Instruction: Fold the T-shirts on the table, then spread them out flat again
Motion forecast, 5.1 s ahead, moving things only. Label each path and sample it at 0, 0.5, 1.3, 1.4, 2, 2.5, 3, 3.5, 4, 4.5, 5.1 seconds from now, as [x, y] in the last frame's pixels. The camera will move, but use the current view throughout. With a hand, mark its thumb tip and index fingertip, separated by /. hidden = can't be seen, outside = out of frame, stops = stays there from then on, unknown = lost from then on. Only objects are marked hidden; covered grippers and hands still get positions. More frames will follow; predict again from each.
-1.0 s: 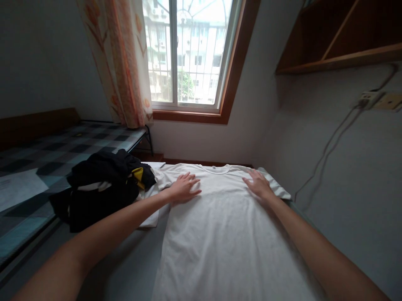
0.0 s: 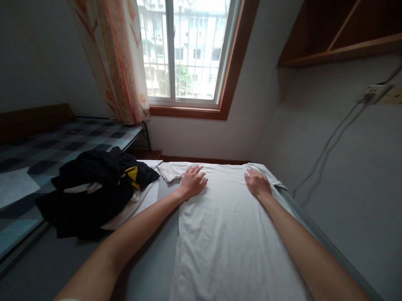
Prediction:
white T-shirt: [232, 227] [235, 230] [239, 234] [239, 235] [236, 243] [236, 243] [237, 242] [237, 243] [237, 242] [238, 243] [240, 244]
left hand: [207, 180]/[205, 177] [178, 180]/[179, 174] [170, 185]/[174, 185] [183, 196]/[186, 189] [198, 248]/[208, 222] [174, 204]/[183, 190] [169, 181]/[172, 179] [167, 181]/[166, 185] [180, 197]/[184, 190] [175, 192]/[175, 190] [167, 186]/[170, 187]
right hand: [245, 174]/[245, 170] [279, 183]/[277, 183] [293, 189]/[290, 192] [284, 186]/[281, 186] [254, 210]/[254, 198] [256, 215]/[255, 202] [256, 215]/[255, 202] [256, 216]/[255, 202] [257, 217]/[256, 203] [234, 185]/[233, 184] [226, 194]/[226, 188]

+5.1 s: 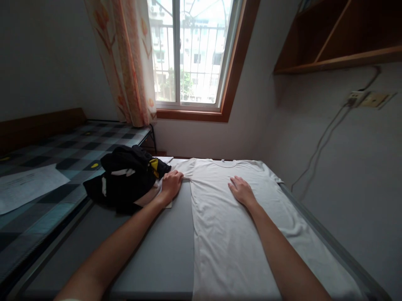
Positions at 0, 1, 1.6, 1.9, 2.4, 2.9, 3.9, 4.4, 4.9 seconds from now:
white T-shirt: [242, 222] [247, 253] stops
black T-shirt with white lettering: [138, 163] [134, 171] [153, 92] [187, 145] [226, 207] [226, 200] [226, 204] [226, 201] [229, 212]
left hand: [181, 177]/[182, 178] [149, 166]/[141, 160] [125, 66]/[126, 58] unknown
right hand: [229, 184]/[229, 179] [230, 184]/[230, 180] [228, 179]/[227, 176] [243, 170]/[231, 164] [232, 175]/[228, 171] [252, 168]/[246, 175] [248, 171]/[249, 175] [252, 167]/[252, 174] [206, 180]/[203, 177]

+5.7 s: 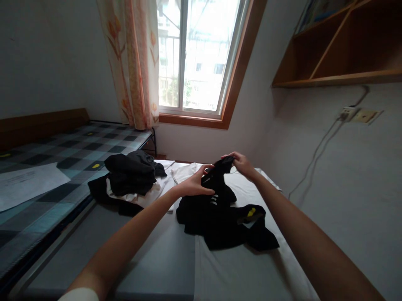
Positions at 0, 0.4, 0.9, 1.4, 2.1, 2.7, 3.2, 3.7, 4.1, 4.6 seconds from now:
black T-shirt with white lettering: [220, 213] [230, 208] [236, 194] [248, 181] [241, 202] [268, 187] [256, 268] [253, 263] [250, 259] [251, 252]
left hand: [212, 193]/[215, 167] [216, 200]/[217, 198] [213, 177]/[210, 170] [213, 157]/[213, 151] unknown
right hand: [226, 159]/[223, 157] [268, 153]/[269, 160] [296, 167]/[294, 164] [302, 174]/[302, 169] [275, 210]/[269, 203] [333, 162]/[331, 156] [294, 226]/[288, 219] [268, 205]/[268, 205] [268, 208]/[253, 199] [276, 191]/[272, 186]

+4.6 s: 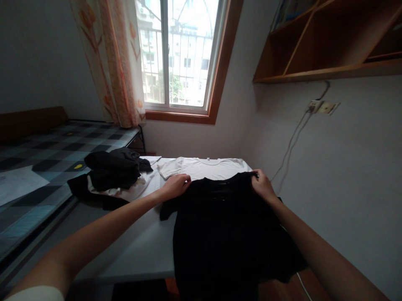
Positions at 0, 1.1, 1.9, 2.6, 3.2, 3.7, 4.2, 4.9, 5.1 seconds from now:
black T-shirt with white lettering: [229, 230] [230, 205] [212, 201] [215, 199] [219, 201] stops
left hand: [190, 182]/[190, 185] [184, 126]/[183, 127] [181, 162]/[176, 162] [177, 164]/[177, 159] [190, 165]/[189, 162] stops

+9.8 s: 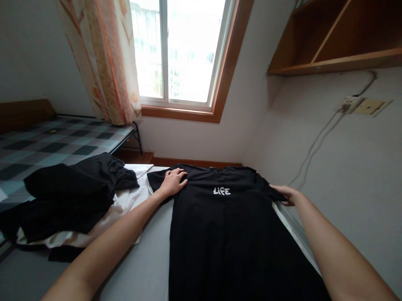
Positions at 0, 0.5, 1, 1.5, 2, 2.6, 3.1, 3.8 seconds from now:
left hand: [187, 179]/[188, 174] [187, 180]/[188, 174] [187, 179]/[188, 174] [187, 180]/[188, 174] [187, 180]/[187, 174] [187, 180]/[187, 174] [187, 180]/[188, 174] [184, 178]/[176, 167]

